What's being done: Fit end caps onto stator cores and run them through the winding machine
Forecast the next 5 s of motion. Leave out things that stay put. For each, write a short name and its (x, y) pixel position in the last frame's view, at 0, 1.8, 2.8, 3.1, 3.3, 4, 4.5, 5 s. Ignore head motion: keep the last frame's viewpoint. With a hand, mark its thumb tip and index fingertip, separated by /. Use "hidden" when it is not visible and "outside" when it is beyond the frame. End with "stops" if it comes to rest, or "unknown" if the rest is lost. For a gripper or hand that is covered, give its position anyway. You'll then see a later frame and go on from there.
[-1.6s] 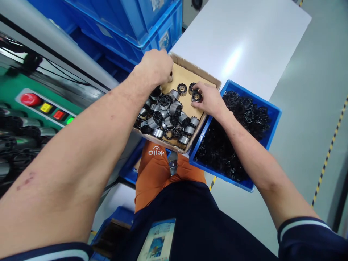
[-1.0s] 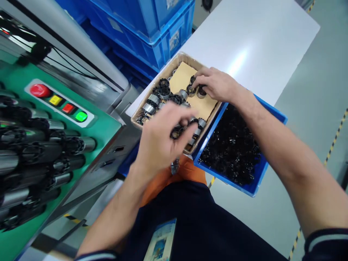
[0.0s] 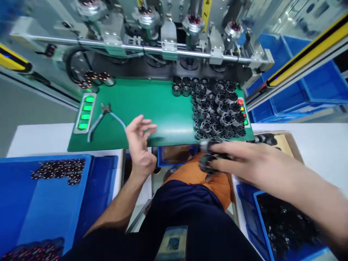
bunch of black-capped steel stator cores: hidden hidden (290, 163) (290, 163) (284, 160) (291, 161) (294, 160) (202, 138)
left hand: (136, 172)/(141, 117) (255, 159)/(258, 151) (276, 152)/(278, 148) (271, 151)/(274, 150) (273, 154)/(275, 153) (284, 159)/(299, 154) (232, 192)/(248, 188) (138, 151)/(149, 125)
right hand: (225, 162)/(211, 167) (281, 166)/(284, 157) (279, 162)/(277, 163) (267, 158)/(270, 160) (277, 161)/(277, 161) (284, 165)/(285, 154) (288, 157)/(287, 161) (205, 141)/(196, 147)

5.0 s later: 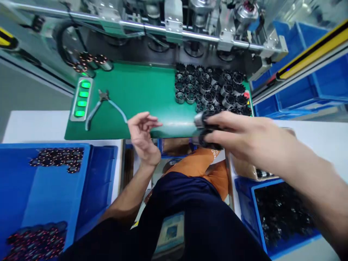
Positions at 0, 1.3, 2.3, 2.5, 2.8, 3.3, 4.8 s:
black-capped steel stator core: hidden hidden (190, 145) (178, 135) (181, 128) stops
black-capped steel stator core: hidden hidden (259, 159) (212, 149) (193, 128) stops
right hand: (210, 134)/(199, 141) (282, 170)/(281, 164) (250, 165)/(261, 152) (210, 154)/(207, 142) (192, 133)/(186, 124) (223, 161)/(221, 157) (268, 165)/(273, 169)

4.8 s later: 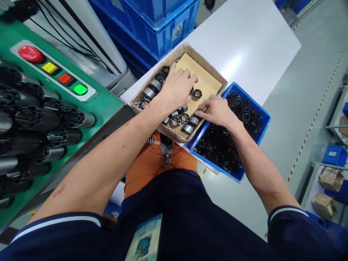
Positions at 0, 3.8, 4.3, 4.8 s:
bunch of black-capped steel stator cores: (196, 94) outside outside hidden
left hand: (187, 97)/(195, 83) outside outside (109, 166)/(112, 159)
right hand: (195, 111)/(201, 110) outside unknown

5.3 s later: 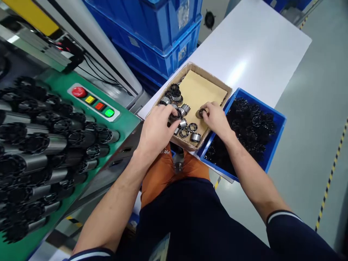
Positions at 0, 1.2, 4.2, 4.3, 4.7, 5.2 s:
bunch of black-capped steel stator cores: (202, 113) (195, 106) hidden hidden hidden hidden
black-capped steel stator core: (192, 128) (192, 128) (192, 128) (192, 128) (182, 123) (3, 259)
black-capped steel stator core: (196, 138) (196, 138) (196, 138) (197, 136) (210, 138) (117, 191)
left hand: (177, 119)/(178, 115) (190, 111)/(190, 105) unknown
right hand: (203, 111)/(199, 109) (196, 115)/(194, 111) (190, 139)/(194, 133) (193, 139)/(198, 134) (200, 143)/(212, 139) (130, 198)/(118, 203)

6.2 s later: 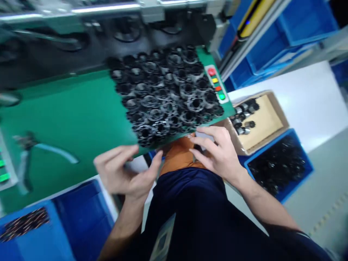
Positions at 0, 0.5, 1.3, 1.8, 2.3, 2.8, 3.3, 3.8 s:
bunch of black-capped steel stator cores: hidden hidden (253, 133) (252, 134) (254, 137) (249, 136) (263, 139) (155, 94)
left hand: (165, 149)/(145, 145) (245, 136)/(249, 133) (245, 136)/(245, 133) (254, 113)/(254, 109) (247, 143)/(247, 142) (228, 158)/(225, 161) (111, 141)/(110, 147) (117, 135)/(115, 136)
right hand: (197, 146)/(194, 139) (244, 136)/(244, 126) (252, 137)/(251, 127) (257, 143)/(258, 136) (256, 144)/(257, 133) (252, 139)/(244, 134) (263, 141)/(258, 143) (142, 98)/(140, 85)

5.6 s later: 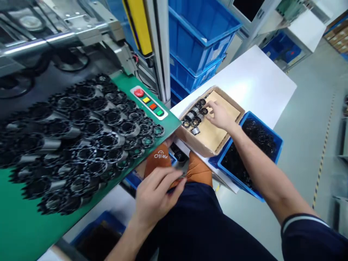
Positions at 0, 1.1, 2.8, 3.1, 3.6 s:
bunch of black-capped steel stator cores: (203, 109) (204, 114) (24, 194) (78, 164) (64, 157)
left hand: (188, 165)/(190, 162) (197, 116)/(197, 112) (8, 221)/(12, 219) outside/(5, 227) (9, 228)/(10, 225)
right hand: (204, 116)/(204, 108) (203, 124)/(205, 121) (40, 204)/(42, 211) (83, 162)/(69, 164) (74, 164)/(56, 162)

